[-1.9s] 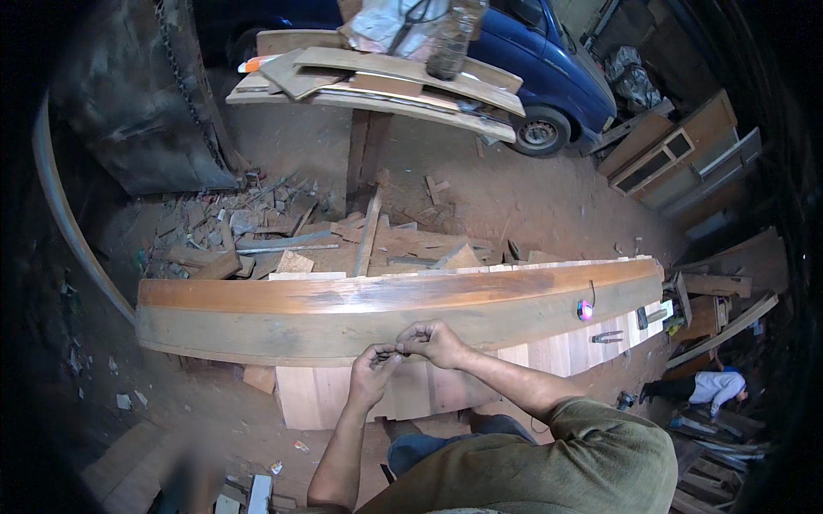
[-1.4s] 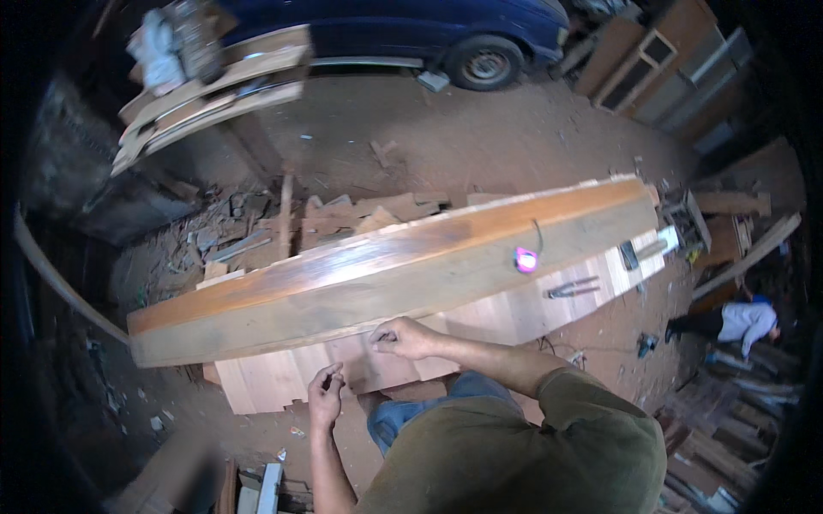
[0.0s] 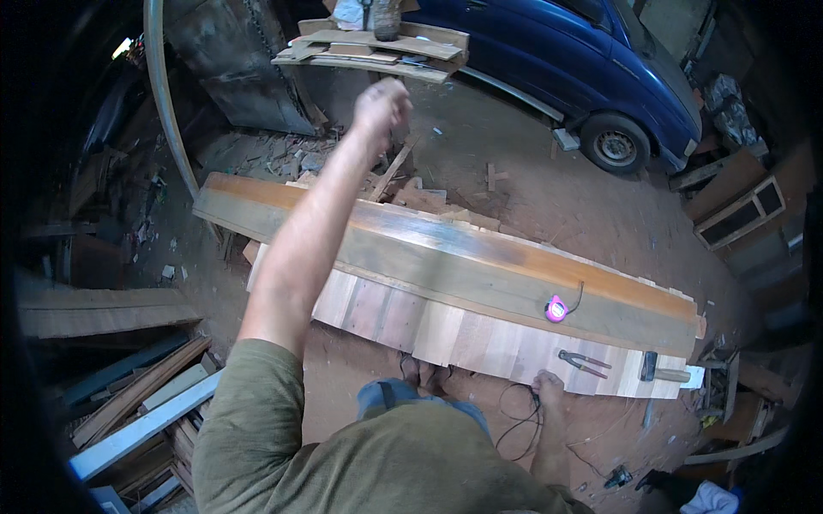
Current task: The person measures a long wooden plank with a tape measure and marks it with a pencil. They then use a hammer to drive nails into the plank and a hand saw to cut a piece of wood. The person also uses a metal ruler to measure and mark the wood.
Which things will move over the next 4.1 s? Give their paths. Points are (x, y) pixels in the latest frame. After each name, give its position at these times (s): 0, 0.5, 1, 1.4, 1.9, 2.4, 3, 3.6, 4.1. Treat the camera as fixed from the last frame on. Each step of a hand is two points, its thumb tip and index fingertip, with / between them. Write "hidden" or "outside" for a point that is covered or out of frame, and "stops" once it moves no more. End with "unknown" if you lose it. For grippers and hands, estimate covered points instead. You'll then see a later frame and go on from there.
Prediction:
left hand: (401, 92)/(401, 93) (377, 343)/(382, 350) (380, 326)/(379, 333) (441, 392)/(440, 396) (542, 403)/(534, 404) (662, 339)/(660, 327) (660, 337)/(658, 323) (662, 343)/(653, 330) (663, 342)/(657, 334)
right hand: (540, 373)/(538, 372) (520, 415)/(516, 419) (521, 441)/(518, 442) (550, 482)/(548, 481) (560, 501)/(555, 499) (653, 454)/(647, 454) (685, 407)/(680, 408) (694, 369)/(691, 365) (676, 378)/(674, 370)

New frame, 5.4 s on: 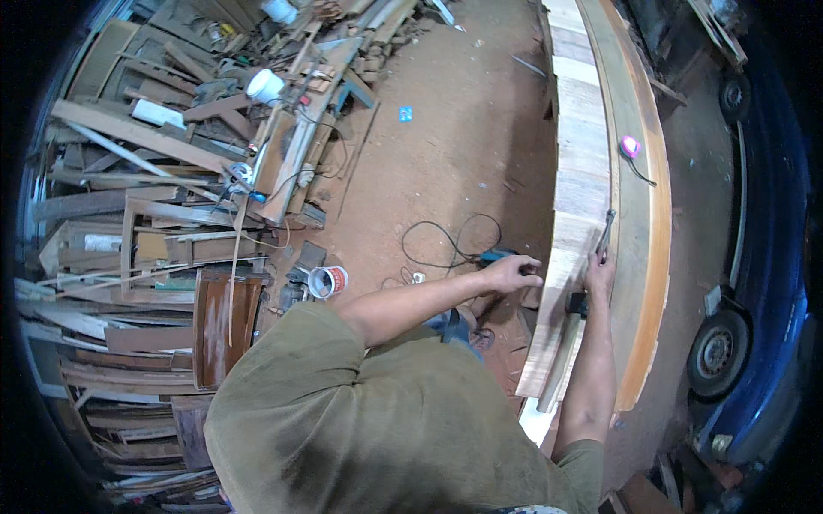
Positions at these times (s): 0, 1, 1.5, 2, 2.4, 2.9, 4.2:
try square with red handle: hidden (320, 81) (320, 81) (320, 81) (318, 78) (315, 80) (351, 94)
dark pencil: hidden hidden (310, 109) (320, 84) (341, 86) (323, 86) (339, 88)
left hand: (538, 283)/(536, 265) (343, 146)/(345, 149) (314, 114)/(314, 117) (317, 96)/(320, 100) (312, 96)/(307, 94) (314, 90)/(313, 93) (302, 78)/(308, 77)
right hand: (592, 254)/(599, 250) (452, 194)/(459, 198) (366, 115)/(378, 120) (315, 85)/(326, 88) (336, 87)/(342, 91) (318, 93)/(321, 86) (329, 96)/(332, 99)

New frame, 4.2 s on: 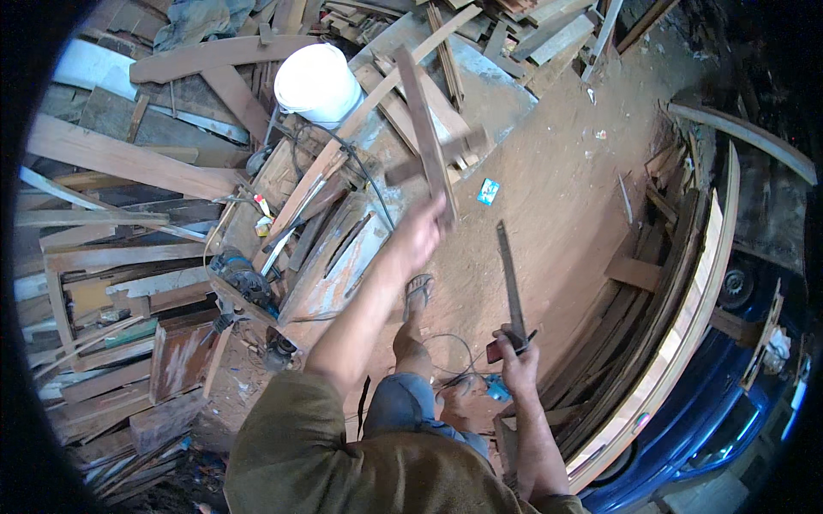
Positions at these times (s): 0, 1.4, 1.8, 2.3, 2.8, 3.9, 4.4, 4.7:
try square with red handle: (512, 296) (619, 292) (695, 246) (723, 235) (734, 243) (770, 324) stops
dark pencil: (526, 342) (625, 331) (692, 291) (705, 319) (744, 275) (764, 347) (772, 315) hidden
narrow dark wooden strip: (426, 132) (484, 81) stops
left hand: (439, 195)/(449, 193) (575, 280)/(562, 273) (674, 283)/(667, 267) (716, 268)/(710, 263) (743, 262)/(738, 264) (671, 169)/(664, 172) (683, 156)/(678, 158) (666, 157)/(660, 159)
right hand: (502, 337)/(499, 331) (618, 318)/(613, 312) (693, 284)/(685, 279) (710, 310)/(702, 306) (745, 268)/(741, 268) (765, 346)/(763, 344) (772, 313)/(772, 315) (773, 313)/(776, 311)

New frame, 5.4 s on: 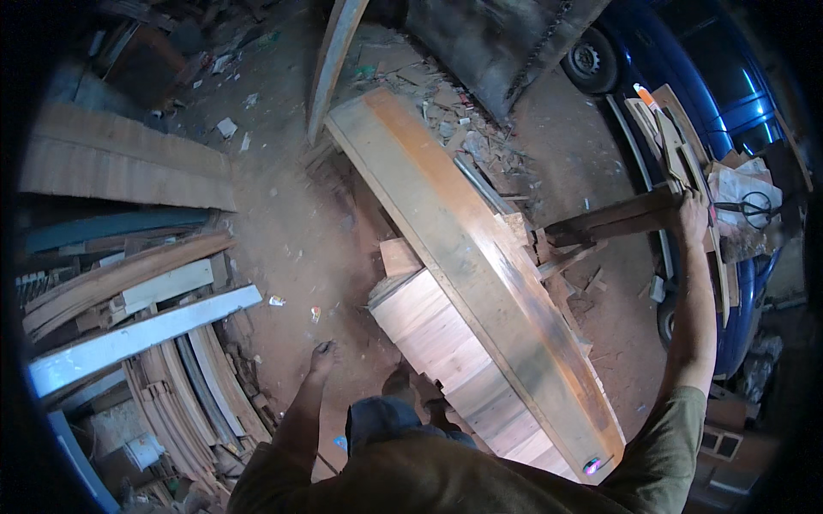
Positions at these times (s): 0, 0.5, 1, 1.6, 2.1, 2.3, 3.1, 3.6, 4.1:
stack of short reddish boards: (170, 422) (170, 422) (170, 422) (170, 422) (170, 422) (170, 422) (176, 419) (210, 438) (237, 457)
left hand: (334, 340)/(337, 348) (323, 383)/(325, 385) (311, 429)/(320, 433) (333, 497)/(338, 496) (220, 464)/(212, 466) (184, 446)/(177, 450) (190, 444)/(197, 443) (200, 457)/(206, 452) (215, 449)/(227, 441)
right hand: (685, 198)/(689, 192) (630, 269)/(631, 251) (490, 405)/(492, 412) (462, 393)/(461, 394) (376, 417)/(379, 418) (346, 440)/(349, 441) (192, 439)/(203, 429) (224, 453)/(231, 440) (251, 473)/(256, 457)

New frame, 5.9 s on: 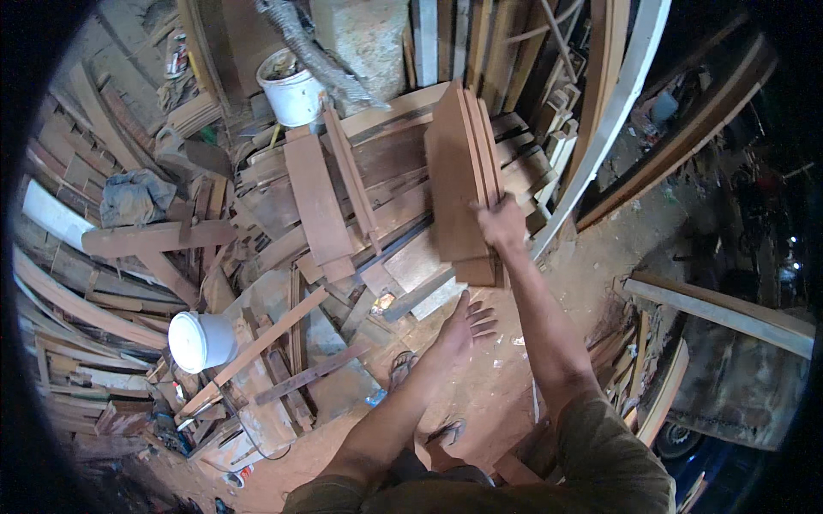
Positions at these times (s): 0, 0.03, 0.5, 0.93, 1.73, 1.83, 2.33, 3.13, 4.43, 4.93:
stack of short reddish boards: (464, 180) (463, 176) (424, 158) (415, 187) (427, 201) stops
left hand: (460, 296)/(484, 304) (456, 298)/(479, 306) (404, 356)/(418, 363) (381, 335)/(397, 334) (526, 414)/(543, 373) (517, 405)/(526, 374) unknown
right hand: (473, 208)/(500, 204) (470, 202)/(499, 197) (415, 206)/(451, 180) (421, 262)/(434, 247) (506, 375)/(485, 367) (516, 409)/(493, 394) unknown

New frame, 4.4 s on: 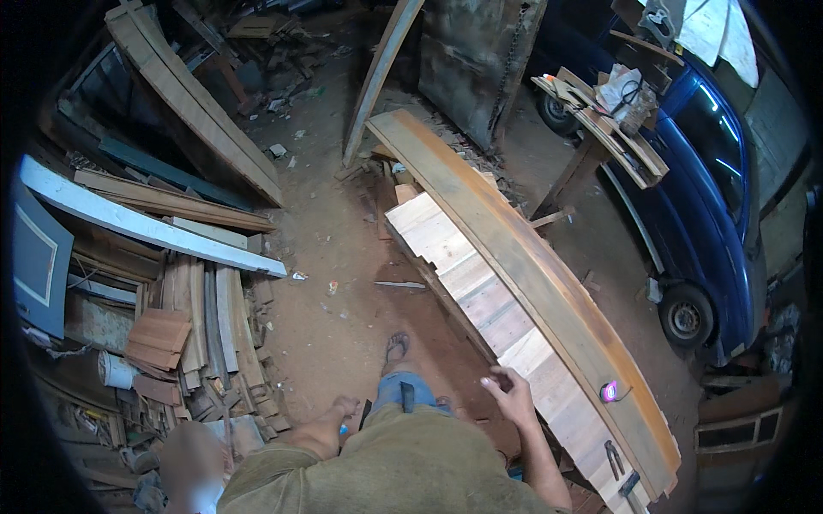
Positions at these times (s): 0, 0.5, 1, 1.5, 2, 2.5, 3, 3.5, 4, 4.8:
left hand: (358, 398)/(359, 405) (362, 319)/(368, 340) (390, 318)/(391, 341) (391, 189)/(391, 219) (397, 100)/(401, 134) (393, 317)/(391, 329) (413, 367)/(413, 373) (431, 430)/(429, 439) (454, 397)/(452, 401) (451, 377)/(450, 386)
right hand: (484, 383)/(493, 372) (514, 409)/(517, 411) (540, 383)/(539, 387) (529, 406)/(527, 411) (538, 400)/(534, 406) (539, 403)/(536, 410) (559, 449)/(555, 454) (556, 488)/(551, 493) (575, 463)/(570, 465) (581, 450)/(576, 447)

